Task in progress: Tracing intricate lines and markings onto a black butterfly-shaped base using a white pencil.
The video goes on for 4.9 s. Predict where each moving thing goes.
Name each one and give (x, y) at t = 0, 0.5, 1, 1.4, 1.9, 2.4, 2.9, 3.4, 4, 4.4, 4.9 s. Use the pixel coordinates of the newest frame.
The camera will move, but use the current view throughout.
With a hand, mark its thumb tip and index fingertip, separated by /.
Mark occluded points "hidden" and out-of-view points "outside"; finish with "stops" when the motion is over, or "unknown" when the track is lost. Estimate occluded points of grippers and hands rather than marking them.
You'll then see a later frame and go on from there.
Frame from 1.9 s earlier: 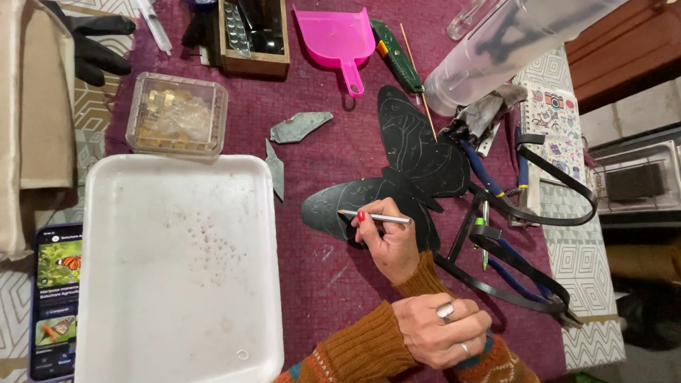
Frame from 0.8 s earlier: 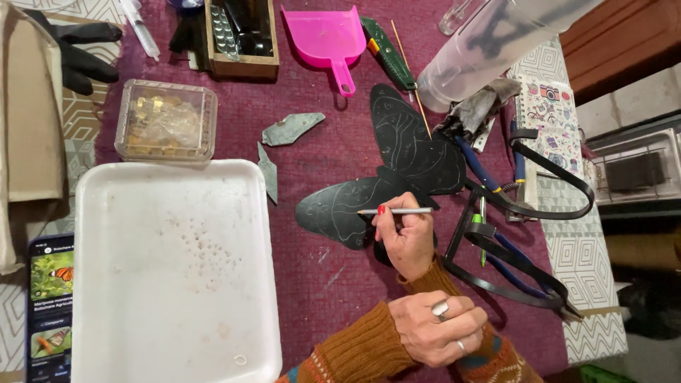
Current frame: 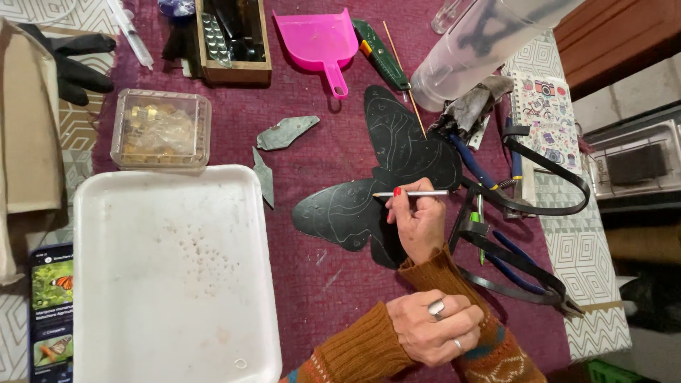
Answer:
white pencil: (411, 194) (413, 179) (409, 168) (429, 197) (423, 201) (432, 187) (418, 190) (417, 195) (416, 211) (410, 224) (406, 234)
left hand: (461, 338)/(476, 326) (423, 310)/(429, 301) unknown
right hand: (397, 190)/(399, 197) (397, 176)/(399, 182) (414, 169)/(408, 172) (420, 193)/(413, 189) (418, 196)/(415, 196) (420, 185)/(420, 185) (406, 186)/(407, 189) (404, 188)/(407, 195) (402, 204)/(406, 211) (395, 217)/(399, 224) (391, 227)/(396, 234)

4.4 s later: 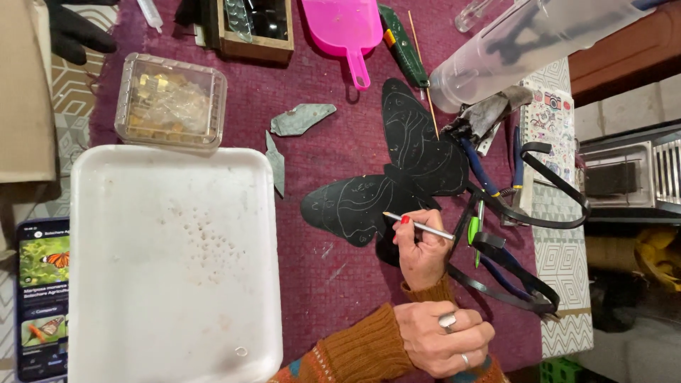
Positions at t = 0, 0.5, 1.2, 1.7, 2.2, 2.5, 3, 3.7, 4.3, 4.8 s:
white pencil: (418, 226) (413, 236) (400, 241) (395, 245) (402, 227) (390, 232) (393, 230) (397, 227) (402, 228) (404, 226)
left hand: (469, 351)/(481, 345) (481, 358)/(496, 356) (488, 342)/(493, 333) (475, 350)/(492, 346) (470, 356)/(489, 351) (472, 354)/(487, 350) (473, 352)/(481, 348) (471, 352)/(482, 348) (469, 356)/(478, 347) (465, 339)/(483, 344)
right hand: (403, 217)/(406, 224) (397, 227)/(402, 234) (384, 232)/(390, 238) (380, 235)/(386, 240) (394, 218)/(394, 224) (376, 224)/(379, 230) (378, 224)/(382, 230) (385, 222)/(387, 229) (387, 222)/(391, 229) (389, 219)/(393, 227)

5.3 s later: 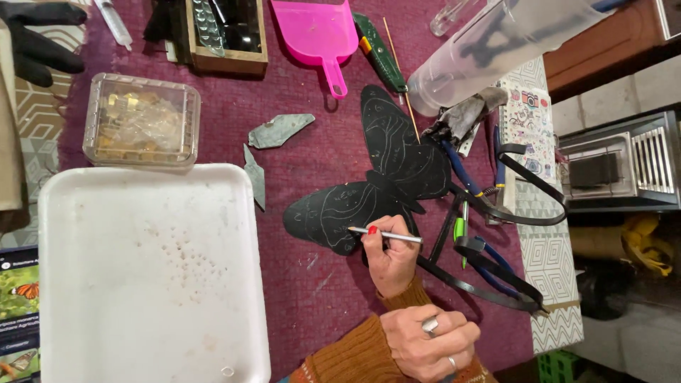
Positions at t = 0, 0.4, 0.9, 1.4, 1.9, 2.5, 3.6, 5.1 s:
white pencil: (385, 234) (422, 227) (419, 207) (414, 231) (413, 236) (405, 239) (411, 237) (423, 200)
right hand: (375, 225)/(380, 232) (421, 224)/(421, 222) (408, 201)/(406, 202) (404, 226)/(398, 226) (401, 233)/(399, 234) (393, 233)/(396, 240) (395, 229)/(399, 239) (407, 189)/(410, 203)

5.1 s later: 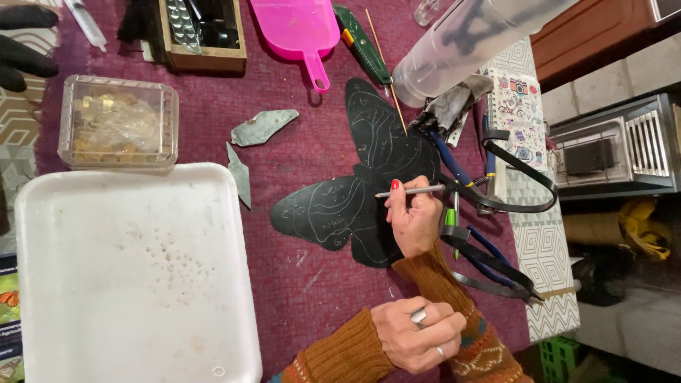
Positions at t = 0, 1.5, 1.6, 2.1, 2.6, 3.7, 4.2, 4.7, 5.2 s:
white pencil: (411, 191) (402, 179) (424, 192) (400, 220) (399, 217) (407, 210) (409, 211) (455, 195) (420, 201)
right hand: (394, 182)/(398, 195) (388, 174)/(394, 186) (407, 180)/(407, 190) (389, 210)/(387, 219) (385, 207)/(385, 218) (394, 200)/(393, 212) (401, 200)/(397, 212) (444, 189)/(442, 186) (406, 196)/(405, 200)

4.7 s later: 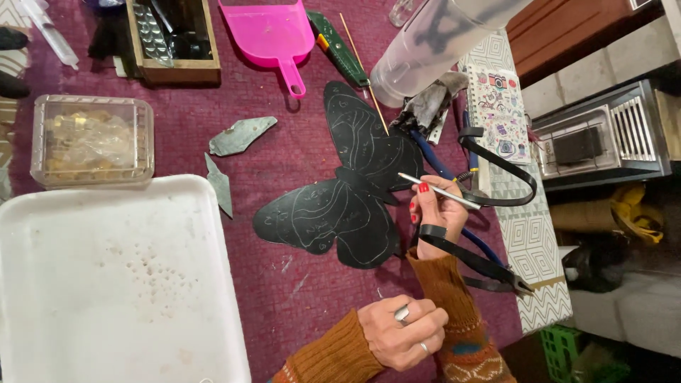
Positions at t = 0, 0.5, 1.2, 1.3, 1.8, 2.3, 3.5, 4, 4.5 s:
white pencil: (438, 190) (404, 199) (401, 197) (403, 198) (408, 209) (408, 221) (403, 244) (390, 257) (374, 249)
left hand: (431, 338)/(437, 326) (433, 339)/(438, 328) (433, 338)/(439, 327) (433, 338)/(438, 327) (434, 335)/(437, 328) (434, 341)/(439, 332) (429, 340)/(440, 331) (436, 338)/(440, 328) (428, 350)/(447, 336)
right hand: (427, 185)/(425, 182) (389, 195)/(389, 198) (385, 193)/(385, 197) (388, 194)/(388, 200) (392, 205)/(393, 214) (392, 218)/(394, 224) (387, 234)/(391, 235) (371, 246)/(375, 249) (360, 241)/(363, 243)

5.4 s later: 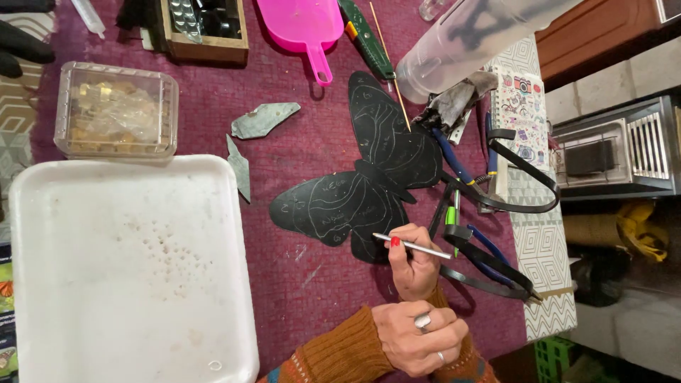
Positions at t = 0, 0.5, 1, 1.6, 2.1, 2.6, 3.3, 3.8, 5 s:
white pencil: (412, 246) (413, 246) (410, 240) (422, 235) (424, 240) (404, 244) (413, 239) (411, 241) (410, 257)
right hand: (394, 236)/(395, 238) (394, 236)/(394, 237) (395, 231)/(397, 232) (406, 224)/(407, 230) (415, 231)/(411, 233) (388, 234)/(388, 237) (394, 232)/(395, 236) (395, 232)/(398, 236) (397, 244)/(397, 238)

